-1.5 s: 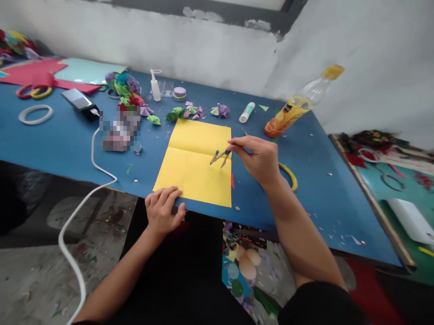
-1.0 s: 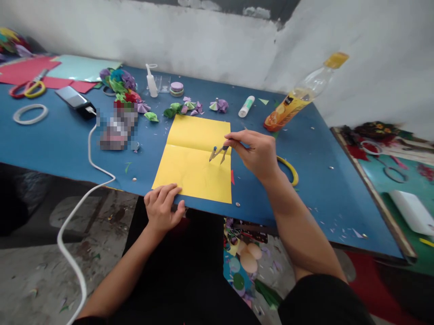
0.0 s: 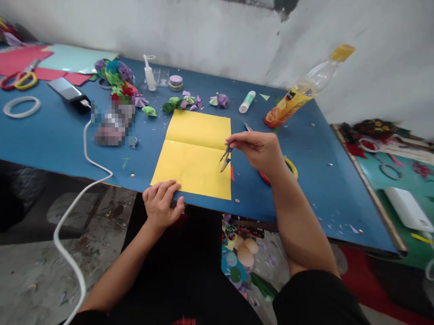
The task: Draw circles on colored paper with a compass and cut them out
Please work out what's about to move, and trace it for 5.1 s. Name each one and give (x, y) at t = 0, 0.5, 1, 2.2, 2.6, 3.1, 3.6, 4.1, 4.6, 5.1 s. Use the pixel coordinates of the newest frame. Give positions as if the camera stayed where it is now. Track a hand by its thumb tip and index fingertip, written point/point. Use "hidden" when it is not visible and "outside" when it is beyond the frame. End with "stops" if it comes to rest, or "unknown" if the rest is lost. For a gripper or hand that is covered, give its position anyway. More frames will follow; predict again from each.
metal drawing compass: (227, 154) (226, 154) (228, 153) (217, 152) (228, 147) (227, 160) (219, 148) (212, 129) (181, 126) (174, 128)
yellow paper sheet: (196, 153) (195, 152) (195, 152) (195, 153) (193, 152) (191, 153) (191, 153) (199, 166) stops
left hand: (181, 195)/(181, 185) (182, 195)/(181, 186) (181, 194)/(180, 185) (181, 195)/(181, 185) (181, 195)/(181, 185) (181, 195)/(181, 186) (181, 195)/(181, 185) (180, 201)/(184, 200) (190, 198)/(189, 193) (176, 178)/(179, 170)
right hand: (230, 142)/(223, 142) (232, 140)/(225, 139) (235, 137)/(228, 137) (218, 137)/(216, 136) (234, 134)/(235, 140) (224, 147)/(236, 156) (212, 133)/(234, 144) (216, 119)/(222, 123) (187, 116)/(186, 114) (179, 117)/(179, 117)

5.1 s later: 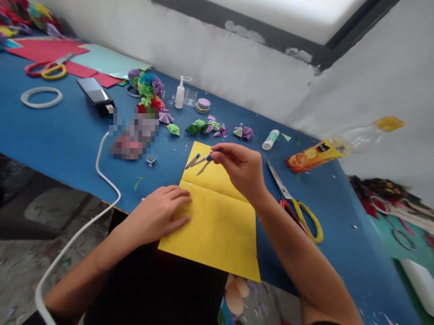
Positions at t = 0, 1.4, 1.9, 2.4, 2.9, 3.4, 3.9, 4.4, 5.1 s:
metal drawing compass: (201, 162) (202, 158) (196, 161) (200, 168) (196, 167) (192, 158) (207, 168) (196, 169) (208, 170)
right hand: (212, 152)/(210, 150) (210, 150)/(208, 151) (201, 153)/(195, 152) (205, 158)/(195, 159) (201, 155)/(193, 159) (196, 141)/(200, 148) (214, 160)/(229, 170) (193, 148)/(208, 164) (192, 144)/(219, 162)

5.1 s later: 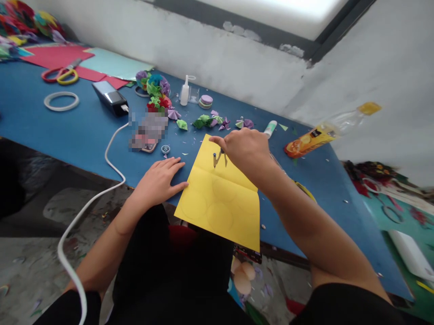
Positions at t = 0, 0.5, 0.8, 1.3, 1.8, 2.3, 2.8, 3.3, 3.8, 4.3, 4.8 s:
metal drawing compass: (220, 157) (220, 156) (219, 156) (219, 154) (219, 153) (218, 152) (219, 152) (215, 153) (215, 158) (216, 150) (239, 154)
right hand: (205, 136)/(229, 151) (220, 141)/(230, 156) (219, 138)/(230, 154) (222, 137)/(232, 154) (221, 134)/(230, 149) (219, 133)/(232, 145) (219, 133)/(233, 147) (214, 132)/(228, 149) (215, 142)/(232, 156) (222, 143)/(230, 148) (245, 147)/(245, 148)

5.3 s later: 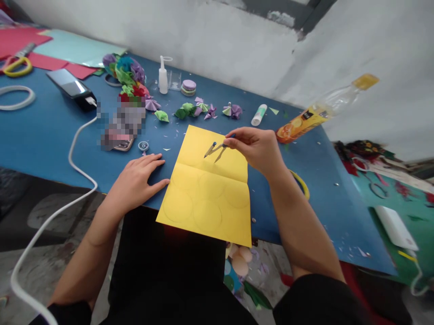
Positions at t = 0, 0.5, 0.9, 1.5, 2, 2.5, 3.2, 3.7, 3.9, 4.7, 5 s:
metal drawing compass: (217, 149) (214, 152) (217, 159) (224, 147) (225, 165) (223, 166) (227, 163) (229, 157) stops
right hand: (224, 138)/(224, 140) (221, 138)/(217, 137) (218, 145)/(213, 151) (234, 136)/(236, 141) (225, 148)/(234, 156) (217, 151)/(230, 154) (226, 149)/(235, 155) (231, 138)/(242, 149) (231, 137)/(244, 148) (232, 137)/(247, 150) (232, 138)/(249, 150)

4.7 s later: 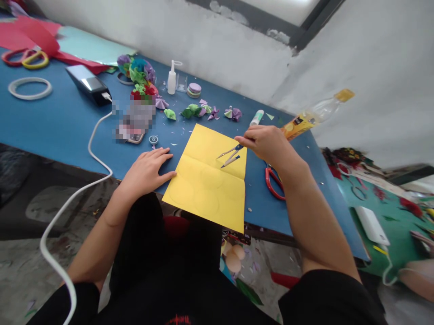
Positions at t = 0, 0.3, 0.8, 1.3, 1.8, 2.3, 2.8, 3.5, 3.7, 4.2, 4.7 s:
metal drawing compass: (232, 154) (232, 154) (226, 159) (230, 155) (223, 149) (247, 156) (243, 157) (246, 159) (244, 158) stops
right hand: (235, 136)/(248, 148) (235, 136)/(249, 148) (232, 144)/(243, 153) (230, 141)/(240, 146) (232, 142)/(231, 142) (254, 143)/(255, 145) (245, 145)/(242, 145) (255, 149)/(247, 150) (256, 152)/(249, 151) (258, 151)/(252, 152) (255, 152)/(248, 152)

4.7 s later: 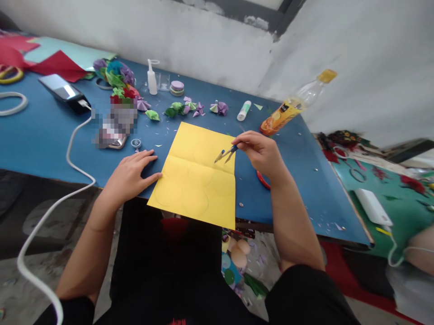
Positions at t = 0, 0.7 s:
right hand: (238, 144)/(231, 144) (243, 133)/(241, 138)

